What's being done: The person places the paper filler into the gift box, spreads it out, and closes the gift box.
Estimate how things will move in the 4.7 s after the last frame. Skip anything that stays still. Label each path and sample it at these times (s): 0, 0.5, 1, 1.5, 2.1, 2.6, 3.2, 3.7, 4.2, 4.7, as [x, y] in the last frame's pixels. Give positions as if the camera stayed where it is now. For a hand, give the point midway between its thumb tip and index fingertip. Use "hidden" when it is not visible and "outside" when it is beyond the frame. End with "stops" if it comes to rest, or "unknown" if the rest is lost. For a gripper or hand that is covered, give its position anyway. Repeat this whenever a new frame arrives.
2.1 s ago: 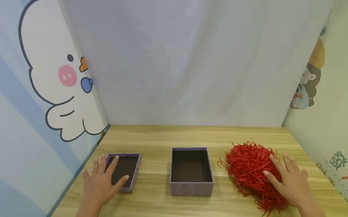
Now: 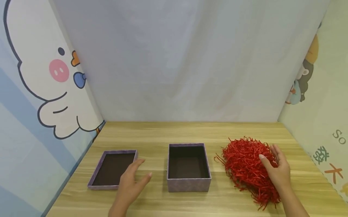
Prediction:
bunch of red shredded paper filler: [245, 160] [245, 160] [245, 160] [245, 160] [244, 159] [243, 159] [248, 154] [252, 149] [257, 140] [257, 137]
left hand: [148, 163] [155, 162] [167, 161] [175, 158] stops
right hand: [260, 146] [253, 148] [247, 150] [245, 152] [244, 155] [244, 157] [252, 152] [256, 148] [262, 141] [263, 138]

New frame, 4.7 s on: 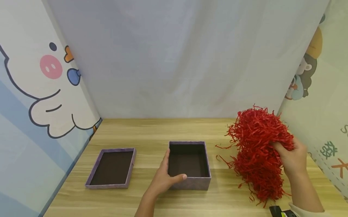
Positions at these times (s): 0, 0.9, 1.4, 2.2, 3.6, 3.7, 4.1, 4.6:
bunch of red shredded paper filler: [258, 134] [240, 132] [218, 138] [194, 150] [182, 160] stops
right hand: [264, 135] [248, 134] [226, 136] [201, 144] [181, 158] [180, 157] [185, 149] [182, 157]

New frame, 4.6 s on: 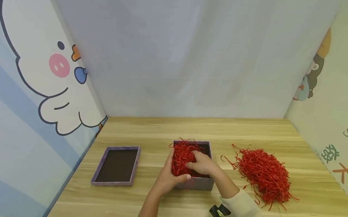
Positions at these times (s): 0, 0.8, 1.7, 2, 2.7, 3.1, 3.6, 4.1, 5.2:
bunch of red shredded paper filler: [186, 159] [186, 164] [187, 164] [186, 162] [186, 162] [188, 165] [186, 164] [191, 163] [191, 163]
right hand: [186, 157] [176, 151] [182, 153] [185, 169] [186, 165] [177, 156] [178, 160] [198, 153] [241, 158]

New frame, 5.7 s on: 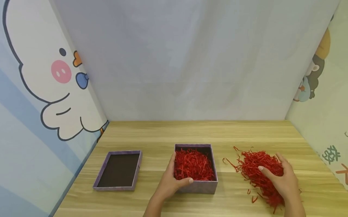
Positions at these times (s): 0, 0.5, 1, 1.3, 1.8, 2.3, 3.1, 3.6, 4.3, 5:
bunch of red shredded paper filler: [264, 175] [261, 172] [261, 171] [266, 170] [271, 159] [264, 157] [228, 137] [207, 128] [191, 151] [184, 159]
right hand: [262, 156] [254, 165] [260, 167] [267, 165] [271, 156] [261, 153] [225, 132] [205, 125] [192, 146] [187, 156]

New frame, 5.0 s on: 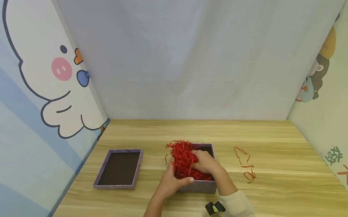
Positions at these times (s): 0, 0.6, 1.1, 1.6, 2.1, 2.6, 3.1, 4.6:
bunch of red shredded paper filler: [184, 159] [184, 159] [183, 160] [186, 164] [188, 165] [190, 166] [190, 167] [189, 162]
right hand: [188, 156] [186, 154] [177, 150] [179, 157] [179, 154] [174, 150] [176, 154] [192, 170]

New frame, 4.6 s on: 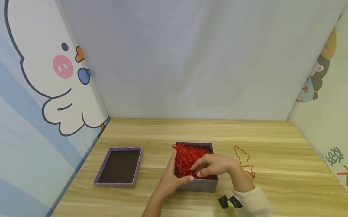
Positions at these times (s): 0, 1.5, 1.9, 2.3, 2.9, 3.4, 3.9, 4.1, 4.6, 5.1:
left hand: [181, 159] [181, 158] [181, 158] [178, 160] [155, 163] [136, 164] [116, 163] [107, 165] [105, 171] [105, 171]
right hand: [192, 169] [178, 153] [180, 147] [186, 147] [175, 151] [158, 157] [147, 164] [144, 168] [134, 180] [134, 180]

